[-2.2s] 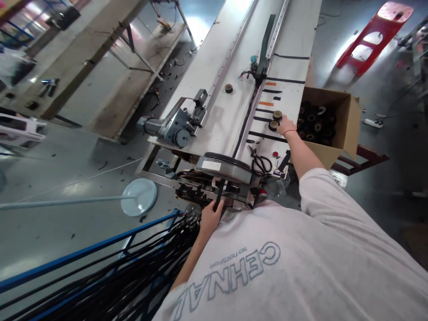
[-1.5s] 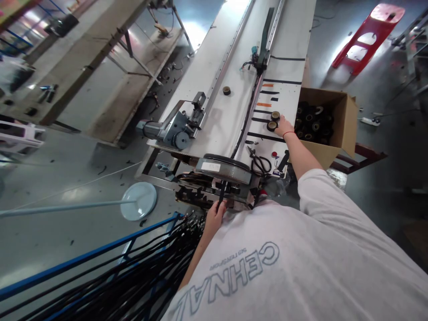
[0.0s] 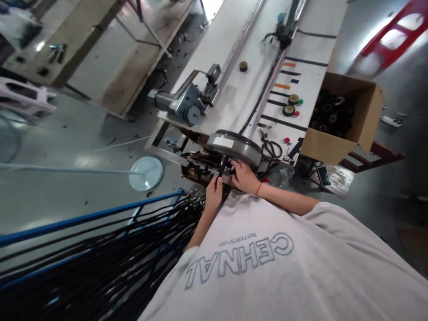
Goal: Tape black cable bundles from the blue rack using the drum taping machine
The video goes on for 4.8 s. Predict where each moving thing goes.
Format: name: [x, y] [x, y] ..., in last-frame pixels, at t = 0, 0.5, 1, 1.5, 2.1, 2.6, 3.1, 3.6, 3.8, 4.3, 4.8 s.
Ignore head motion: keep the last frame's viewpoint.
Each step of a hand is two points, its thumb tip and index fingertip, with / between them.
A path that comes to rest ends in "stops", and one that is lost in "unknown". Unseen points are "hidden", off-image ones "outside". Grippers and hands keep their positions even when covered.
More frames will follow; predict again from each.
black cable bundle: [221, 173] [219, 173] [224, 178] [228, 175] [228, 178] [229, 174] [226, 180] [223, 180] [224, 177] [225, 177] [223, 182]
left hand: [221, 177]/[224, 179] [219, 179]/[222, 178] [227, 179]/[226, 174] [228, 183]/[230, 193] [230, 185]/[230, 188] [232, 177]/[231, 181] [224, 196]/[225, 200] [225, 185]/[224, 190] [229, 179]/[228, 183] [228, 181]/[228, 184] [218, 199]/[219, 201]
right hand: [233, 176]/[228, 168] [231, 168]/[228, 168] [223, 165]/[217, 160] unknown

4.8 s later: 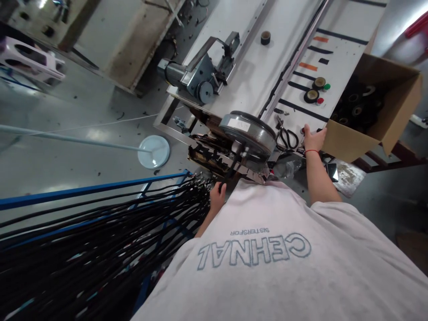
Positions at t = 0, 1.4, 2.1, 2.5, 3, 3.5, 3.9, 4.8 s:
black cable bundle: [231, 168] [231, 165] [231, 166] [232, 162] [235, 157] [229, 165] [232, 162] [237, 163]
left hand: [224, 183]/[225, 186] [229, 186]/[229, 190] [225, 185]/[227, 187] [230, 170]/[232, 172] [237, 159]/[238, 163] [229, 176]/[228, 180] [233, 164]/[234, 169] [236, 166]/[242, 168]

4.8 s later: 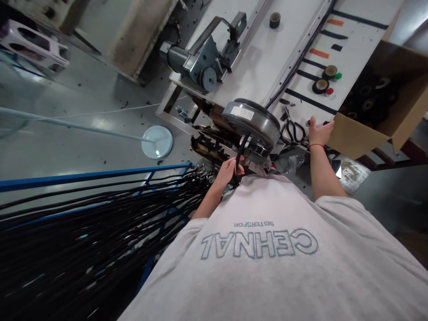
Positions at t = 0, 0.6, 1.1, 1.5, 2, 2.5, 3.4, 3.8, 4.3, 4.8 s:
left hand: [238, 158]/[244, 160] [246, 161]/[244, 165] [241, 159]/[244, 158] [241, 158]/[245, 159] [241, 164]/[242, 159] [243, 167]/[244, 166] [236, 161]/[241, 168] [243, 165]/[247, 169] [244, 169]/[245, 171] [246, 163]/[249, 164]
right hand: [311, 116]/[332, 119] [312, 117]/[330, 120] [256, 169]/[254, 172] [239, 175]/[239, 173] [237, 173]/[239, 170] [236, 165]/[240, 168] [238, 164]/[237, 162] [238, 165]/[238, 162] [239, 166]/[238, 162] [241, 167]/[237, 159]

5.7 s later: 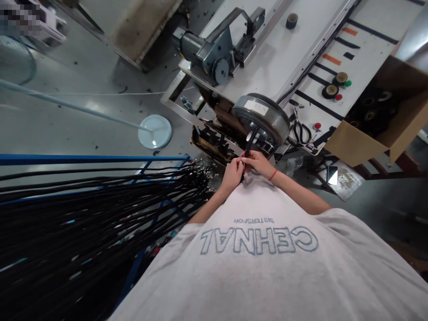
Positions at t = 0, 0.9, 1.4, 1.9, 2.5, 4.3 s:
black cable bundle: [247, 152] [243, 154] [242, 156] [238, 156] [244, 154] [243, 158]
left hand: [241, 162]/[244, 163] [245, 155]/[247, 156] [241, 155]/[242, 168] [238, 161]/[240, 165] [246, 150]/[248, 151] [243, 153]/[244, 161]
right hand: [239, 160]/[241, 158] [326, 124]/[340, 127] [317, 123]/[333, 126] stops

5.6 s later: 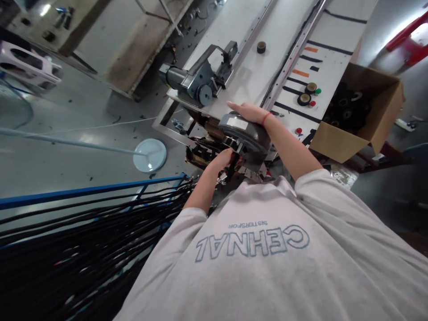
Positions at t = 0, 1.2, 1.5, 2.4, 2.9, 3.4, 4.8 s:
black cable bundle: hidden [223, 146] [225, 149] [232, 168] [225, 179] [225, 163] [238, 163]
black scissors: hidden [248, 168] [281, 138] [283, 132] stops

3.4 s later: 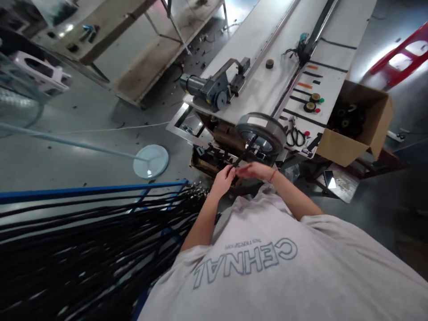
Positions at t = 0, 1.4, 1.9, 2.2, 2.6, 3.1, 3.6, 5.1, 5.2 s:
black cable bundle: [237, 163] [248, 164] [226, 171] [201, 191] outside hidden hidden hidden hidden
left hand: [236, 169]/[238, 171] [247, 165]/[247, 176] [217, 178]/[225, 190] [194, 210]/[221, 212] unknown
right hand: [238, 166]/[237, 168] [255, 96]/[260, 97] unknown

